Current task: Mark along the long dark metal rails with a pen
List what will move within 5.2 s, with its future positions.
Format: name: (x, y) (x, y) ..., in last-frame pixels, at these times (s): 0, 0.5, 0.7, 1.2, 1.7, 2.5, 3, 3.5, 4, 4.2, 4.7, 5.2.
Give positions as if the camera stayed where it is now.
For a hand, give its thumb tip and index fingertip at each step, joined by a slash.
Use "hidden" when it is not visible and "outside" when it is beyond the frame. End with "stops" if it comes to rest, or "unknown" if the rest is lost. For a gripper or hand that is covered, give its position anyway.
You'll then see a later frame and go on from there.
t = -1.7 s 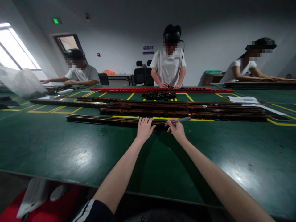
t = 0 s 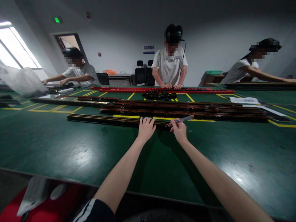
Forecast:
grey marker pen: (184, 119) (184, 120) (184, 120) (184, 120) (185, 120) (188, 121) (169, 130) stops
bundle of long dark metal rails: (119, 121) (117, 121) (117, 121) (117, 121) (117, 121) (117, 121) (118, 121) (118, 121) (122, 121) (124, 121) (127, 121) (127, 121)
right hand: (170, 118)/(171, 122) (171, 118)/(171, 122) (171, 118)/(171, 123) (170, 118)/(171, 123) (173, 118)/(173, 123) (175, 117)/(174, 122) (166, 124)/(164, 122) (164, 125)/(164, 124) (167, 126)/(167, 123) (172, 127)/(167, 123) (167, 126)/(166, 123) (168, 126)/(167, 123)

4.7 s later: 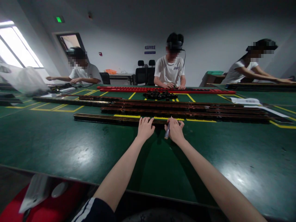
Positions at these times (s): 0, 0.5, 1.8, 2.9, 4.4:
grey marker pen: (168, 130) (167, 130) (172, 130) (174, 128) (171, 129)
bundle of long dark metal rails: (128, 121) (128, 121) (144, 122) (151, 124) (159, 124)
right hand: (167, 126)/(167, 123) (168, 126)/(167, 123) (177, 125)/(172, 122) (175, 127)/(173, 121) (171, 126)/(170, 122)

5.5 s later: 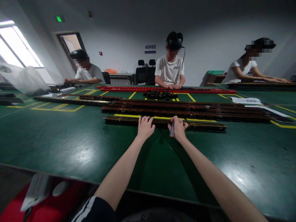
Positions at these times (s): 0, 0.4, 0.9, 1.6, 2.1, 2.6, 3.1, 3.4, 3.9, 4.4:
bundle of long dark metal rails: (165, 124) (172, 124) (173, 125) (180, 125) (181, 125) (185, 126) (189, 126) (189, 126) (196, 126) (197, 127)
right hand: (170, 126)/(170, 122) (177, 124)/(173, 122) (171, 126)/(171, 122) (177, 124)/(172, 122) (171, 126)/(170, 123) (175, 125)/(170, 122) (172, 127)/(171, 122) (171, 127)/(170, 123) (176, 126)/(170, 123) (169, 126)/(169, 123)

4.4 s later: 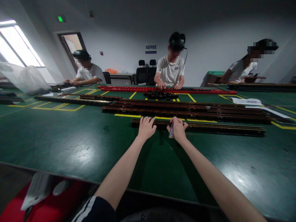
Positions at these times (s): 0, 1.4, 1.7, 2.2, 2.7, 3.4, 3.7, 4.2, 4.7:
grey marker pen: (172, 129) (171, 129) (172, 129) (174, 129) (175, 120) (177, 108) (172, 112) (163, 113) (163, 115)
bundle of long dark metal rails: (197, 127) (206, 128) (212, 128) (212, 128) stops
left hand: (155, 124)/(155, 118) (154, 124)/(154, 118) (154, 124)/(154, 118) (154, 123)/(154, 118) (154, 121)/(155, 119) (150, 119)/(153, 118) (145, 117)/(149, 116) stops
right hand: (170, 127)/(170, 124) (171, 127)/(170, 122) (177, 124)/(172, 122) (180, 123)/(174, 122) unknown

